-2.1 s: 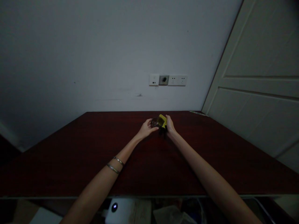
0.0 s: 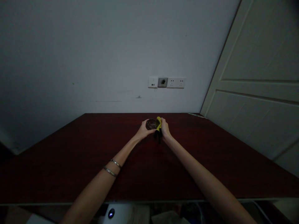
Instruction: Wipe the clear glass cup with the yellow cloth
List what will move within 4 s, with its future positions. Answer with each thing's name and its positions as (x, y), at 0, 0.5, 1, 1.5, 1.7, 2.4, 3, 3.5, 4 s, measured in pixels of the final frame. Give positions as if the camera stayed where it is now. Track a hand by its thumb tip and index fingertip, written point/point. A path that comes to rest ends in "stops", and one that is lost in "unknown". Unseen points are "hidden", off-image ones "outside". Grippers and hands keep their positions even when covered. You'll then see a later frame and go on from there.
yellow cloth with black trim: (159, 124) (162, 124) (159, 124) (159, 125) (159, 124) (157, 126) (161, 125) (151, 134) (156, 132)
right hand: (160, 118)/(157, 120) (163, 117)/(159, 120) (161, 119)/(157, 121) (161, 119)/(157, 120) (161, 119)/(156, 121) (158, 118)/(156, 122) (159, 119)/(158, 120) (149, 137)/(148, 132) (155, 131)/(154, 121)

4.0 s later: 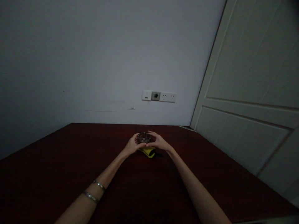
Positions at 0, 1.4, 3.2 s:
clear glass cup: (144, 138) (178, 140) (176, 143)
left hand: (146, 144)/(143, 134) (179, 146)/(176, 137) (174, 149)/(166, 133)
right hand: (147, 146)/(145, 134) (180, 146)/(178, 137) (180, 151)/(179, 138)

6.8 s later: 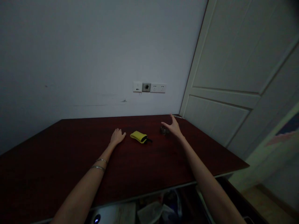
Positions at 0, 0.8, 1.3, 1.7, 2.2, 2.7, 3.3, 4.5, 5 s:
clear glass cup: (165, 130) (165, 129) (165, 129) (165, 129) (160, 126) (132, 126) (88, 136) (84, 145) (85, 145)
left hand: (125, 133)/(121, 130) (125, 132)/(121, 130) (125, 132)/(121, 131) (125, 132)/(122, 130) (140, 129)/(138, 121) (128, 136)/(132, 124) (81, 147)/(89, 132) (77, 155)/(84, 140) (78, 155)/(85, 141)
right hand: (162, 122)/(170, 114) (162, 132)/(170, 122) (162, 132)/(170, 122) (162, 132)/(171, 122) (158, 129)/(165, 116) (130, 135)/(133, 114) (83, 147)/(90, 122) (77, 155)/(86, 132) (79, 156)/(87, 133)

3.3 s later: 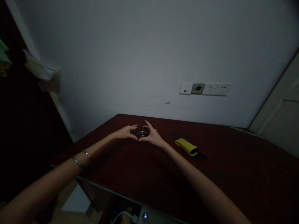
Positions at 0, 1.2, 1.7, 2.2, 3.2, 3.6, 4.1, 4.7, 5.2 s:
clear glass cup: (143, 132) (137, 139) (138, 139) (138, 140) (139, 143) stops
yellow cloth with black trim: (186, 147) (186, 147) (186, 147) (186, 147) (186, 147) (182, 145) (185, 140) (191, 133) (157, 136)
left hand: (137, 141)/(142, 129) (133, 146)/(136, 134) (133, 147)/(137, 135) (134, 147)/(138, 135) (129, 144)/(134, 136) (146, 154)/(137, 158) (149, 156)/(143, 161) (152, 141)/(152, 139) (165, 148)/(163, 138)
right hand: (140, 141)/(145, 120) (134, 147)/(139, 128) (134, 147)/(139, 128) (135, 148)/(140, 129) (168, 140)/(166, 131) (186, 152)/(181, 141) (188, 142)/(186, 138) (196, 128)/(192, 124) (172, 125)/(166, 120)

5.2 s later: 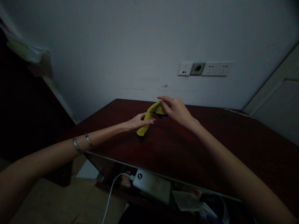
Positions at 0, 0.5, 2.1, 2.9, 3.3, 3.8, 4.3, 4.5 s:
clear glass cup: (133, 121) (133, 121) (134, 120) (138, 119) (161, 117) (178, 121) stops
yellow cloth with black trim: (149, 115) (147, 128) (135, 124) (138, 123) (160, 122) (176, 126) stops
left hand: (154, 123)/(155, 116) (136, 133)/(139, 134) (128, 113)/(129, 118) (132, 112)/(135, 114) (155, 109)/(158, 111) (172, 112)/(175, 115) stops
right hand: (162, 102)/(157, 99) (157, 119)/(152, 114) (139, 114)/(141, 112) unknown

